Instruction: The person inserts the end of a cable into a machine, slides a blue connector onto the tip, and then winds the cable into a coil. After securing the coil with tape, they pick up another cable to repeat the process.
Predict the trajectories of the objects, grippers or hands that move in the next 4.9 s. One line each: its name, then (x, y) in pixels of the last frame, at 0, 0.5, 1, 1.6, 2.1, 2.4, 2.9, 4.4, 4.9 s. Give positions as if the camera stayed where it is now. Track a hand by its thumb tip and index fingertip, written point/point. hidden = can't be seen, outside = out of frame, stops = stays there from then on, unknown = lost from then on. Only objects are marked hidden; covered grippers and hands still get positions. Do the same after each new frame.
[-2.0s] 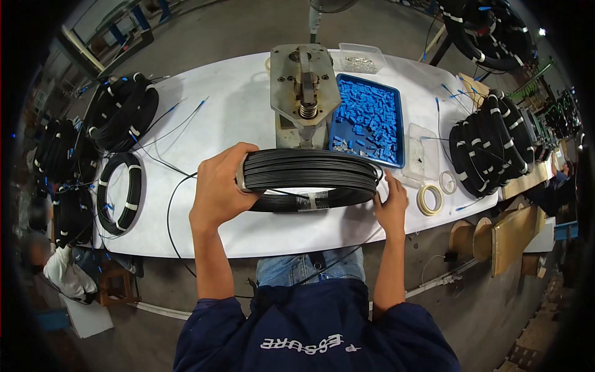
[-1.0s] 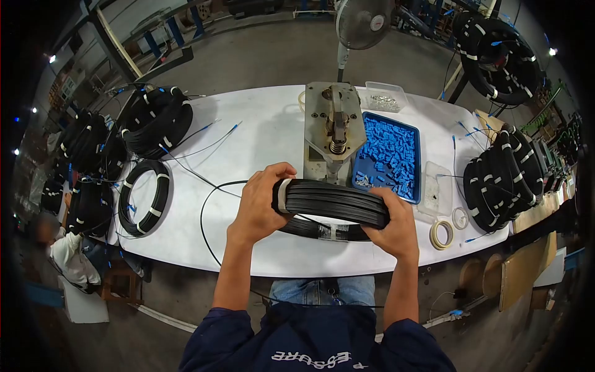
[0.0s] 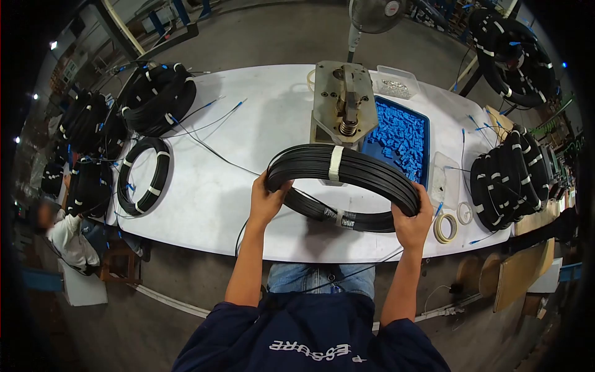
black cable coil with tape bands and blue connectors: (342, 187) (336, 189) (328, 192) (342, 204) (357, 203) (347, 199) stops
left hand: (290, 181)/(287, 171) (280, 184)/(272, 162) (274, 185)/(267, 163) (298, 198)/(303, 169) (308, 193)/(304, 168) (296, 184)/(301, 157) (296, 188)/(304, 164) (290, 200)/(306, 166) (299, 200)/(320, 166)
right hand: (394, 203)/(405, 185) (387, 211)/(403, 195) (374, 216)/(386, 202) (371, 236)/(386, 188) (402, 229)/(418, 205) (382, 224)/(404, 203) (380, 219)/(393, 177) (368, 204)/(411, 190) (368, 210)/(406, 161)

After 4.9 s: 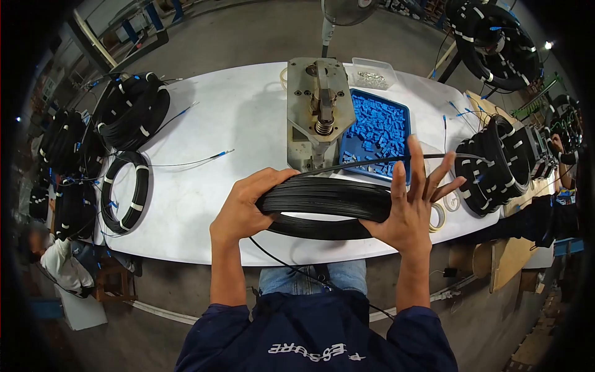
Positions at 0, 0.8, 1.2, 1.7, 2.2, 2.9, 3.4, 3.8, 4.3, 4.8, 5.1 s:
black cable coil with tape bands and blue connectors: (324, 206) (307, 204) (304, 211) (303, 210) (304, 208) (304, 179) (314, 134) (306, 115) (311, 154) (306, 205) (304, 231)
left hand: (278, 207)/(297, 171) (251, 211)/(253, 183) (251, 210)/(250, 184) (254, 211)/(246, 192) (249, 217)/(238, 193) (246, 202)/(242, 186) (246, 201)/(238, 171) (229, 207)/(213, 171) (239, 215)/(231, 183) (254, 240)/(252, 220) (258, 254)/(258, 244)
right hand: (351, 211)/(387, 161) (357, 204)/(370, 167) (355, 226)/(372, 199) (358, 229)/(371, 208) (361, 219)/(373, 201) (359, 202)/(372, 185) (380, 196)/(391, 172) (383, 192)/(394, 170) (363, 208)/(375, 187) (343, 244)/(352, 235) (341, 258)/(347, 253)

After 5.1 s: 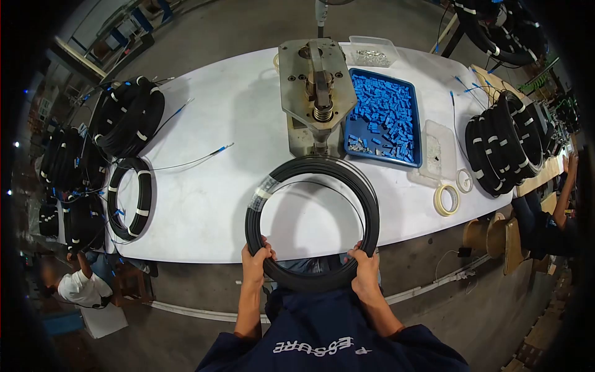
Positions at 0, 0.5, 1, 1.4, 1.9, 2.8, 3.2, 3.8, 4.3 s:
black cable coil with tape bands and blue connectors: (312, 223) (314, 229) (315, 229) (320, 235) (323, 228) (318, 229) (310, 232) (302, 226) (299, 231)
left hand: (266, 251)/(266, 239) (259, 256)/(248, 275) (253, 275)/(258, 276) (223, 221)/(231, 217) (280, 185)/(282, 174) (308, 173)/(313, 170) (319, 173)/(325, 166) (312, 171)/(317, 162) (310, 162)/(308, 160)
right hand: (352, 250)/(358, 244) (356, 255)/(365, 259) (350, 203)/(357, 181) (361, 214)/(365, 192) (369, 228)/(381, 209) (341, 197)/(349, 176) (346, 213)/(355, 195) (320, 165)/(321, 166) (328, 158)/(327, 160)

